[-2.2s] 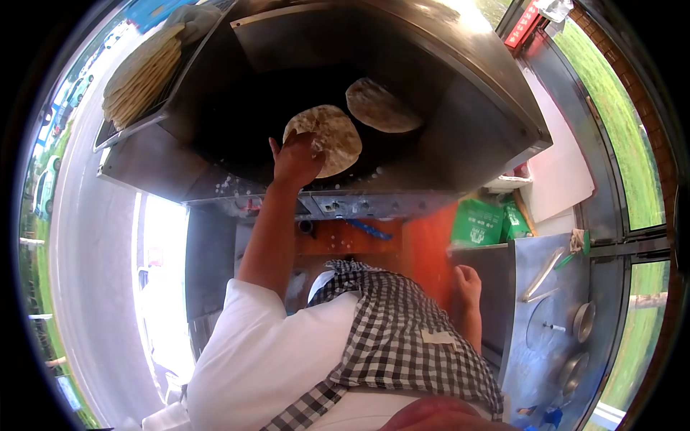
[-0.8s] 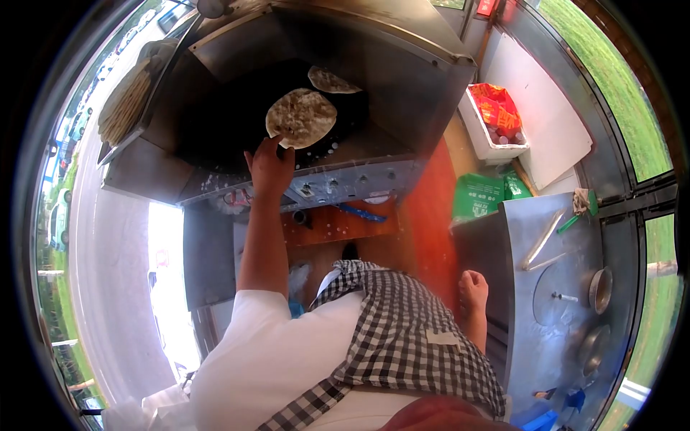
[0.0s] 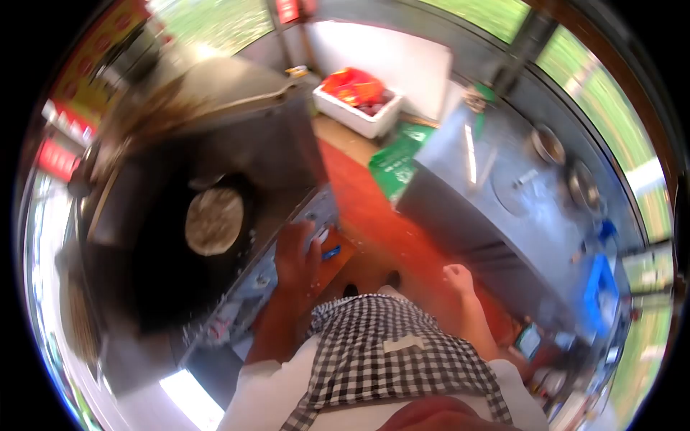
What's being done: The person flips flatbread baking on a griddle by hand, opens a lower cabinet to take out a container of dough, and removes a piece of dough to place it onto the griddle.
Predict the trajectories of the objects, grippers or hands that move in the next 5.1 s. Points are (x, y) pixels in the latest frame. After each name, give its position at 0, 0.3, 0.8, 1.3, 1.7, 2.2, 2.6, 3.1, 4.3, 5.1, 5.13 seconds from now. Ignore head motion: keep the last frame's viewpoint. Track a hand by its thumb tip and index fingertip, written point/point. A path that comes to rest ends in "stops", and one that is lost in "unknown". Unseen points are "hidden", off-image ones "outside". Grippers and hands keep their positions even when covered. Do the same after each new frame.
left hand: (313, 240)/(311, 226) (347, 250)/(349, 235) (393, 259)/(394, 243) (389, 277)/(384, 274) (400, 260)/(396, 256) (440, 255)/(436, 256) (482, 281)/(478, 279) (536, 301)/(532, 292) (580, 261)/(578, 255) (597, 273)/(595, 265) (598, 273)/(596, 265)
right hand: (446, 268)/(447, 269) (456, 310)/(455, 315) (461, 346)/(456, 351) (493, 350)/(488, 353) (470, 365)/(466, 367) (463, 384)/(459, 383) (488, 395)/(487, 396) (501, 389)/(498, 390) (615, 300)/(612, 300) (621, 238)/(619, 238) (622, 239)/(620, 239)

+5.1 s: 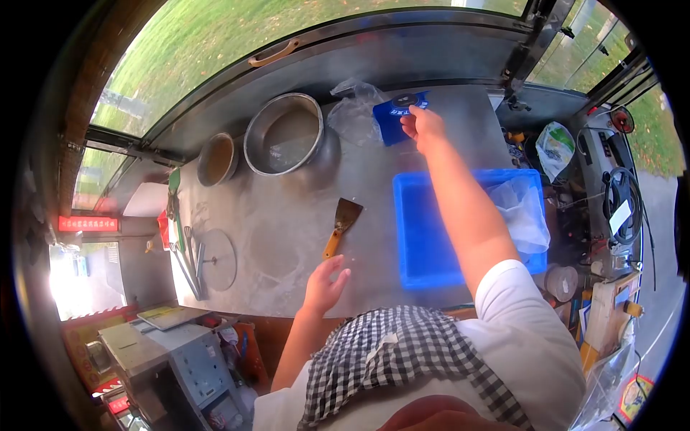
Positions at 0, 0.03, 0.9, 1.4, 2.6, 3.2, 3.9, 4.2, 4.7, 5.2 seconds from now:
blue QR payment sign: (399, 116) (400, 116) (537, 193) (550, 206) (488, 417) outside outside outside outside outside
blue plastic crate: (464, 228) (464, 228) (467, 221) (448, 120) (516, 232) stops
left hand: (347, 273)/(339, 259) (349, 271)/(341, 257) (409, 219)/(401, 219) (393, 132)/(380, 129) (435, 316)/(441, 298) (469, 378)/(476, 369) (476, 372)/(474, 369) (456, 404)/(455, 402) (460, 412)/(461, 405) (456, 415)/(458, 407)
right hand: (413, 105)/(410, 109) (415, 105)/(412, 109) (563, 223)/(558, 215) (576, 244)/(572, 235) outside outside outside outside outside outside

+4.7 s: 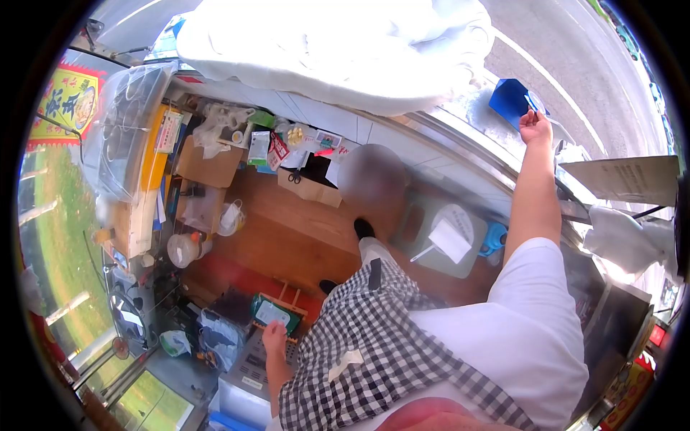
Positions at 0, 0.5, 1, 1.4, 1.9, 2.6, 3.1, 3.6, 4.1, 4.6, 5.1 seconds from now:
left hand: (281, 323)/(280, 321) (287, 318)/(285, 317) (283, 324)/(282, 322) (289, 359)/(291, 358) (309, 388)/(311, 387) (368, 374)/(368, 372) (348, 389)/(352, 386) (391, 398)/(395, 393) (404, 392)/(408, 386) (405, 383)/(407, 377) (425, 385)/(427, 378)
right hand: (538, 111)/(535, 110) (536, 118)/(519, 117) (472, 181)/(465, 187) (407, 236)/(407, 242) (325, 250)/(330, 254) (275, 259)/(281, 257) (283, 282)/(289, 280) (284, 342)/(288, 339) (281, 369)/(282, 366) (283, 388)/(282, 384) (314, 396)/(314, 393)

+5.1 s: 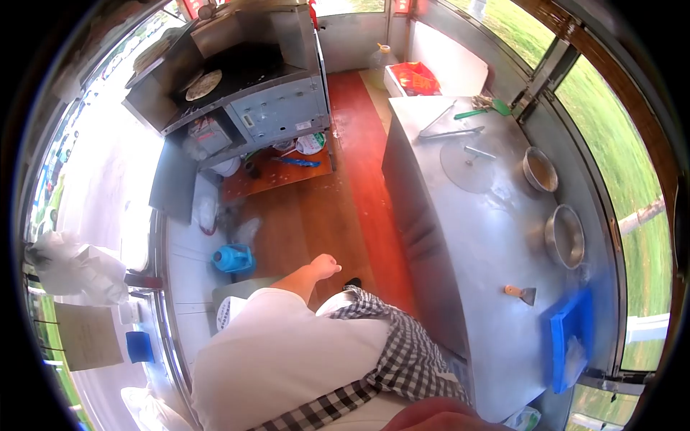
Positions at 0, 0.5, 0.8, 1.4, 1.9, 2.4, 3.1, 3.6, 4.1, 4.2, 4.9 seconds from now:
left hand: (340, 269)/(335, 268) (298, 249)/(294, 252) (282, 256)/(278, 263) (283, 250)/(282, 255) (289, 272)/(289, 278) (249, 231)/(249, 237) (242, 252)/(243, 259) (196, 235)/(197, 240) (144, 241)/(140, 255) (144, 244)/(141, 256) (141, 242)/(137, 249)
right hand: (444, 353)/(440, 356) (426, 317)/(423, 321) (426, 304)/(424, 307) (405, 200)/(404, 204) (383, 177)/(384, 181) (352, 170)/(354, 174) (364, 190)/(368, 188) (331, 153)/(333, 155) (320, 186)/(325, 185) (304, 184)/(309, 188) (295, 192)/(297, 197)

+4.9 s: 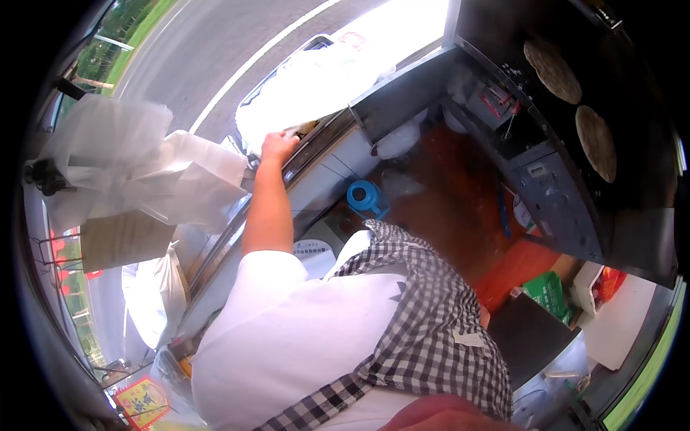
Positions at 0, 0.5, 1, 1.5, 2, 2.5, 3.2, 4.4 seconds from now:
white cloth cover: (293, 97) (302, 85) (304, 83) (295, 100) stops
left hand: (295, 139)/(283, 134) (276, 125)/(273, 115) (272, 125)/(268, 114) (317, 167)/(311, 158) (353, 219)/(351, 217) (374, 210)/(372, 210) (401, 230)/(397, 229) (413, 236)/(414, 235)
right hand: (475, 300)/(471, 301) (474, 300)/(470, 301) (480, 298)/(476, 299) (479, 297)/(476, 297) (486, 296)/(481, 297) (493, 312)/(486, 316) (506, 328)/(503, 329) (432, 369)/(427, 366)

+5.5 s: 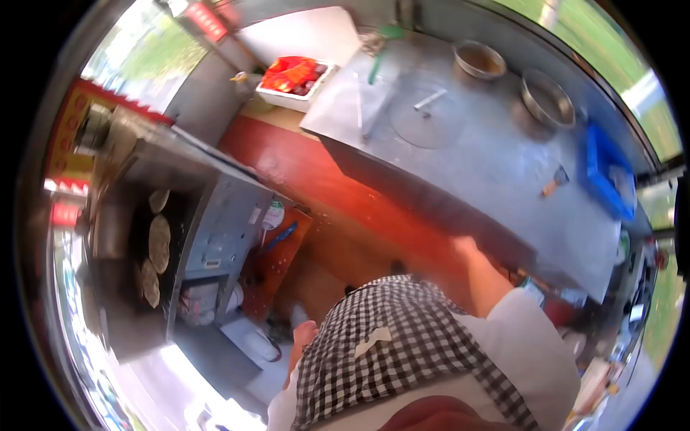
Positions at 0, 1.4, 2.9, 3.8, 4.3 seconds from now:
steel cabinet door: (474, 232) (476, 231) (510, 305) (504, 310) (503, 311)
left hand: (316, 328)/(313, 328) (279, 299)/(281, 302) (462, 247)/(458, 244) (483, 214)/(485, 217) (486, 214)/(489, 217)
right hand: (449, 240)/(451, 246) (445, 221)/(455, 223) (491, 351)/(498, 355) stops

